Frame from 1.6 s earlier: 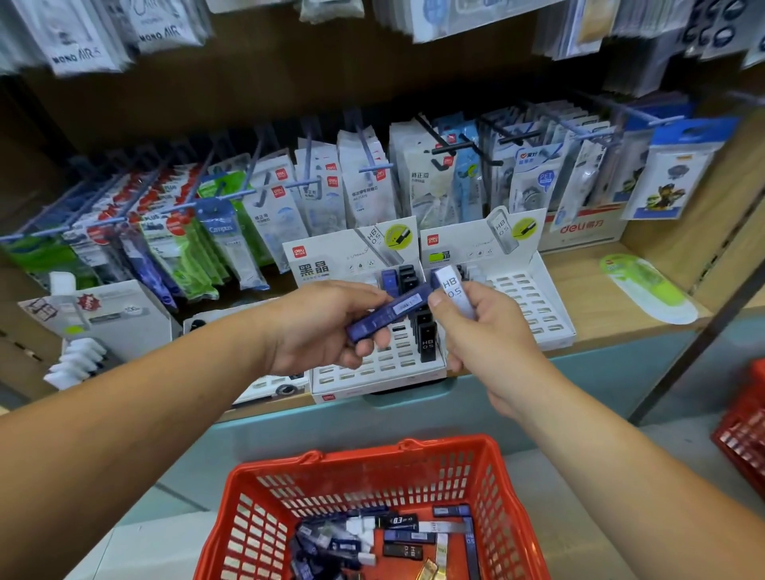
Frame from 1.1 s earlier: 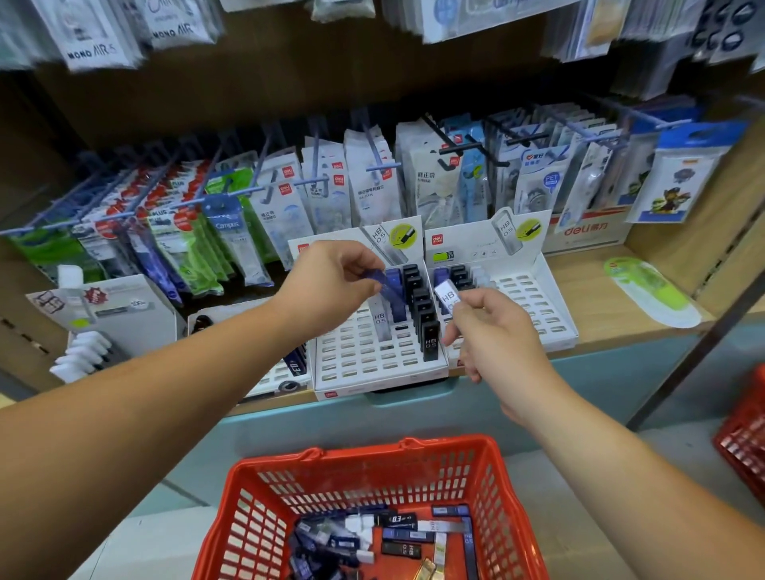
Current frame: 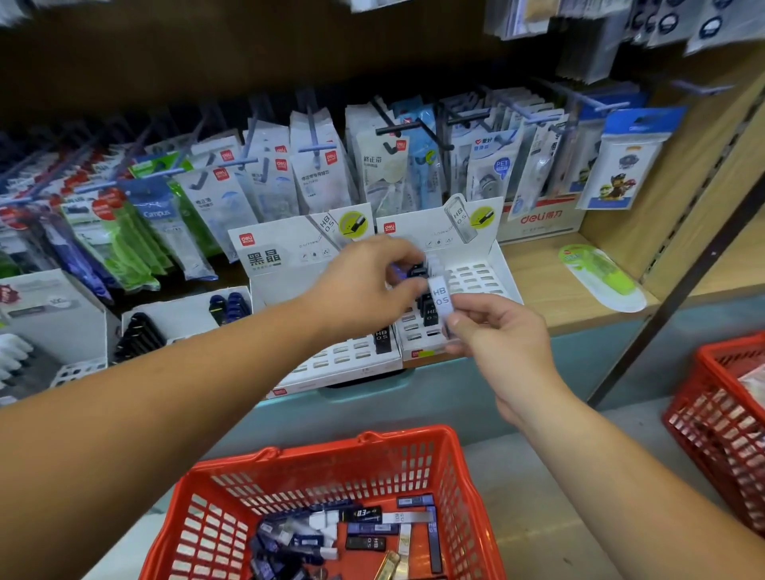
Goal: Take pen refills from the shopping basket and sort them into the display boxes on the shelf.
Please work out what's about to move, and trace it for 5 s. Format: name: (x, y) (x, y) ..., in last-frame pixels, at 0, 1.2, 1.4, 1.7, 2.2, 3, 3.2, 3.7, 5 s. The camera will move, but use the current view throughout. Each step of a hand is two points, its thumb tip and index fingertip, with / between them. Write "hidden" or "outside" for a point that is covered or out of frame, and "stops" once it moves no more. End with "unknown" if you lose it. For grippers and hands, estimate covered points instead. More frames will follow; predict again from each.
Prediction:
white HB refill case: (441, 301) hidden hidden (424, 293) hidden hidden hidden hidden hidden
bunch of blue and white refill cases: hidden hidden hidden hidden (277, 548) outside outside hidden (289, 533)
left hand: (417, 280)/(419, 263) (453, 283)/(450, 284) (445, 274)/(446, 265) (340, 444)/(343, 443) outside/(281, 555) outside/(298, 507) outside/(298, 513) outside/(305, 532) (302, 566)/(295, 552)
right hand: (451, 318)/(450, 298) (458, 333)/(486, 314) (467, 329)/(485, 326) (383, 477)/(419, 483) outside/(337, 553) (343, 566)/(370, 502) (333, 573)/(357, 494) (337, 567)/(362, 510) (350, 555)/(359, 544)

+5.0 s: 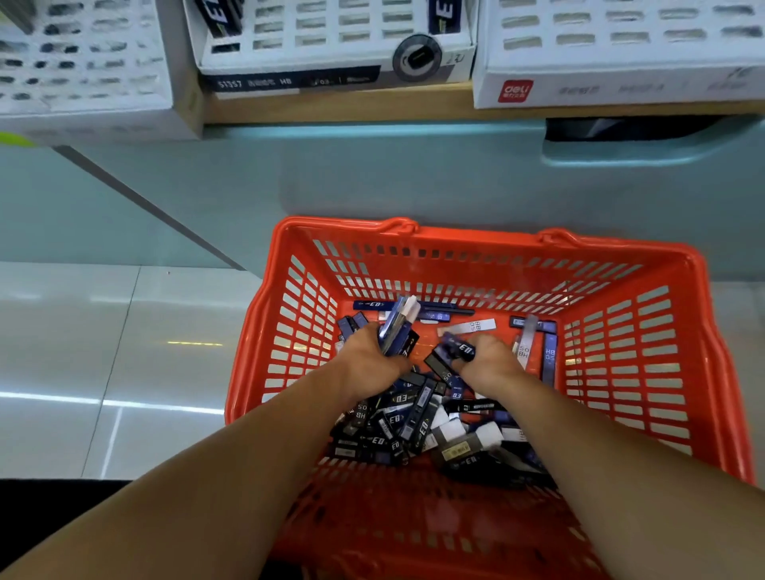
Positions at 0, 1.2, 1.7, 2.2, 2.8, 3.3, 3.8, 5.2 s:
bunch of blue and white refill cases: (397, 325) (367, 206) (154, 5) outside outside outside outside outside
blue E3 refill case: (458, 347) hidden outside outside outside outside outside outside
black E3 refill case: hidden hidden outside (349, 37) outside outside outside outside
left hand: (413, 360)/(401, 344) (418, 407)/(431, 320) (290, 172)/(285, 163) outside outside outside outside outside

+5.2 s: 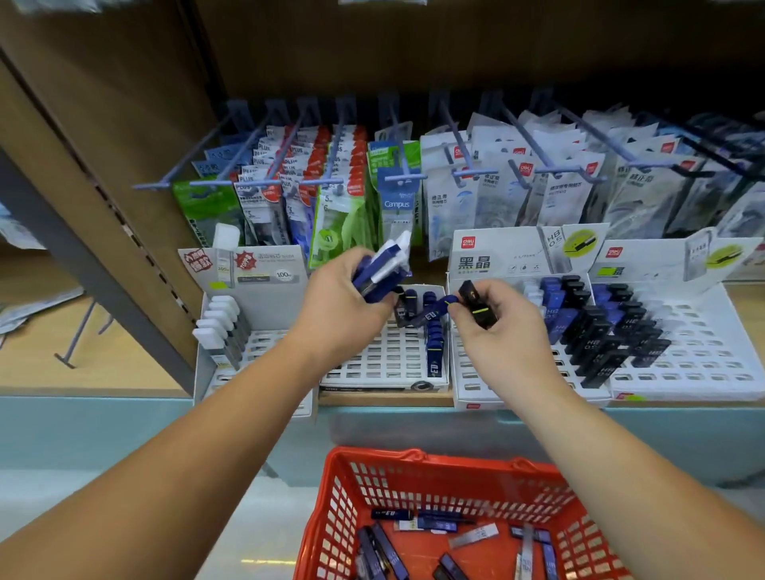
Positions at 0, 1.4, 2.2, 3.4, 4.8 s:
bunch of blue and white refill cases: (381, 270) (291, 281) (300, 317) (307, 284) (283, 296)
blue E3 refill case: (432, 312) (406, 316) (403, 306) (403, 306) hidden
black E3 refill case: (470, 297) (413, 298) (398, 329) (365, 335) (347, 316)
black E3 refill case: (483, 313) (425, 303) (418, 331) (412, 332) (421, 299)
left hand: (392, 295)/(383, 283) (318, 315)/(310, 299) (315, 345)/(311, 331) (348, 319)/(336, 311) (318, 325)/(304, 323)
right hand: (453, 303)/(454, 304) (404, 304)/(406, 295) (380, 332)/(385, 340) (384, 345)/(379, 342) (379, 308)/(387, 300)

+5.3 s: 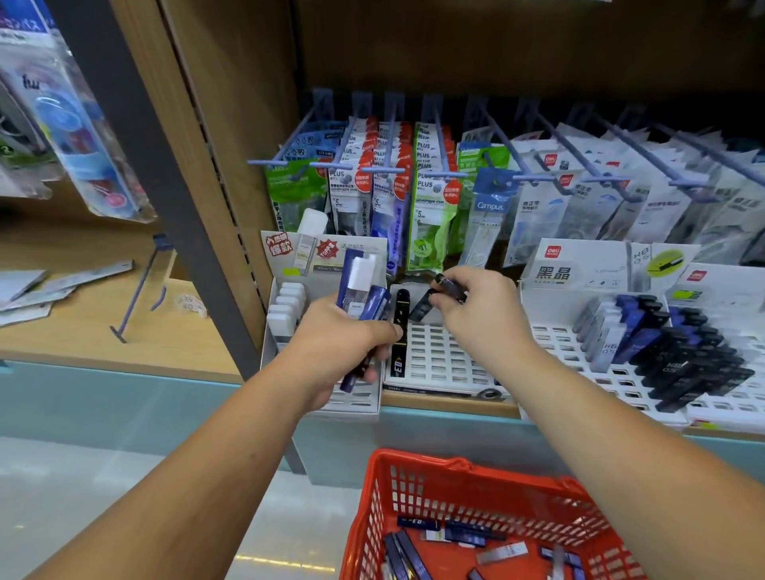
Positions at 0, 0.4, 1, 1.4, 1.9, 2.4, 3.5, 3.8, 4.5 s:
bunch of blue and white refill cases: (361, 297) (362, 301) (357, 296) (370, 298) (387, 298) (365, 296) (360, 315) (361, 312) (380, 312)
black E3 refill case: (451, 288) (448, 296) (447, 313) (462, 327) (426, 308) (424, 303) (418, 315) (420, 315) hidden
black E3 refill case: hidden hidden hidden hidden hidden hidden hidden (376, 362) (420, 336)
left hand: (399, 332)/(383, 327) (396, 336)/(383, 331) (400, 327)/(384, 320) (407, 328)/(392, 322) (434, 331)/(420, 315) (406, 323)/(402, 320) (410, 346)/(394, 336) (408, 340)/(399, 328) (433, 343)/(420, 330)
right hand: (433, 294)/(430, 290) (436, 298)/(426, 293) (427, 273)/(412, 305) (464, 290)/(459, 298) (440, 287)/(453, 291) (442, 300)/(440, 279) (425, 306)/(413, 298) (429, 314)/(415, 288) (439, 319)/(439, 318)

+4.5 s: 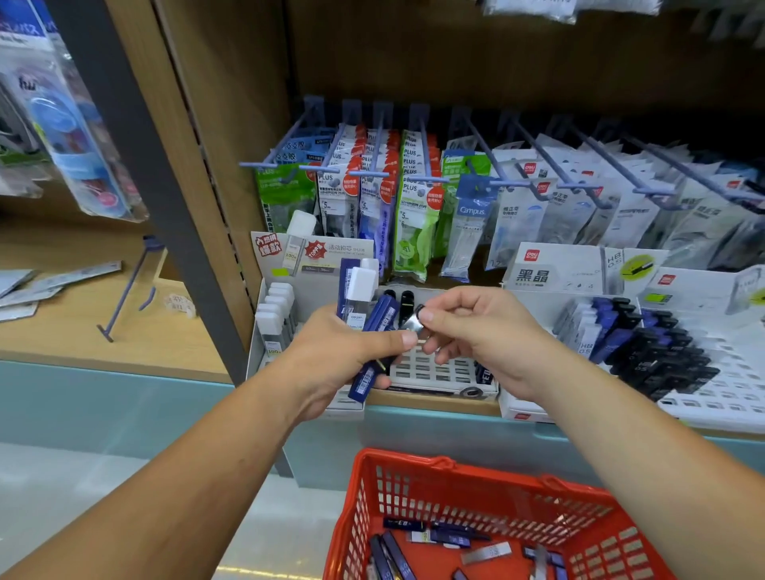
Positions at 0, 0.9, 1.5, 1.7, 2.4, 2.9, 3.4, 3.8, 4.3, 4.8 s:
bunch of blue and white refill cases: (366, 311) (368, 293) (339, 304) (328, 301) (327, 295) (400, 295) (425, 299) (409, 305) (414, 309) (425, 311)
black E3 refill case: (404, 334) (434, 358) (410, 321) (405, 319) (406, 320) hidden hidden hidden hidden hidden
blue E3 refill case: hidden hidden (344, 339) (339, 334) (365, 329) (447, 335) (486, 324) (480, 321) (472, 324) (475, 316)
blue E3 refill case: hidden hidden hidden hidden hidden hidden hidden (423, 316) (431, 318) (442, 321)
left hand: (416, 340)/(404, 328) (408, 330)/(393, 314) (379, 341)/(366, 319) (377, 316)/(364, 308) (381, 317)/(370, 301) (448, 318)/(439, 304) (467, 333)/(461, 316) (462, 331)/(442, 326) (460, 355)/(451, 330) (479, 359)/(458, 336)
right hand: (423, 318)/(423, 317) (411, 344)/(412, 336) (417, 313)/(413, 301) (414, 313)/(405, 301) (420, 312)/(403, 290) (469, 319)/(460, 306) (485, 308)/(488, 297) (473, 307)/(475, 302) (462, 319)/(461, 307) (466, 314)/(461, 304)

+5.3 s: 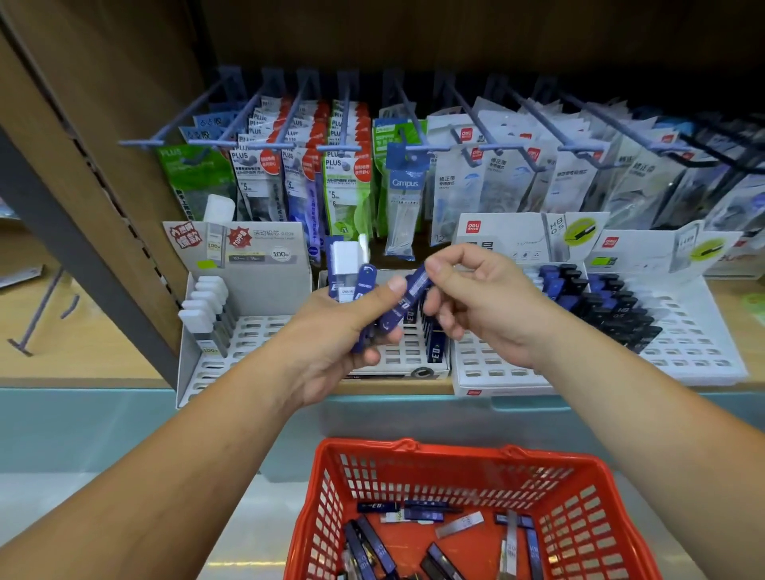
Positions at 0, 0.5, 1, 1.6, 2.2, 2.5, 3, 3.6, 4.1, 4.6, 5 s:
bunch of blue and white refill cases: (351, 281) (330, 270) (334, 280) (343, 298) (365, 298) (351, 288) (347, 282) (341, 293) (344, 301) (226, 312) (119, 352)
blue E3 refill case: (404, 300) (421, 326) (422, 298) (413, 311) (412, 317) (412, 317) (412, 317) hidden hidden hidden hidden
blue E3 refill case: hidden (352, 286) (346, 295) (355, 314) (388, 315) (405, 295) (407, 292) (414, 314) (409, 320) hidden hidden
clear refill case with white cap: hidden hidden hidden hidden (382, 289) (370, 282) (367, 276) (360, 291) (365, 300) (282, 333) (238, 310)
left hand: (410, 284)/(403, 297) (398, 305)/(383, 294) (397, 293)/(366, 305) (401, 346)/(383, 323) (422, 348)/(405, 325) (404, 309)/(392, 311) (387, 312)/(371, 303) (373, 303)/(370, 314) (371, 316)/(373, 316) (267, 340)/(266, 336) (157, 374)/(146, 386)
right hand: (428, 264)/(428, 274) (429, 331)/(433, 325) (429, 285)/(426, 275) (417, 297)/(407, 285) (404, 292)/(403, 293) (427, 279)/(429, 280) (429, 274)/(422, 269) (418, 301)/(411, 292) (405, 283)/(398, 266) (304, 311)/(301, 288) (255, 279)/(249, 270)

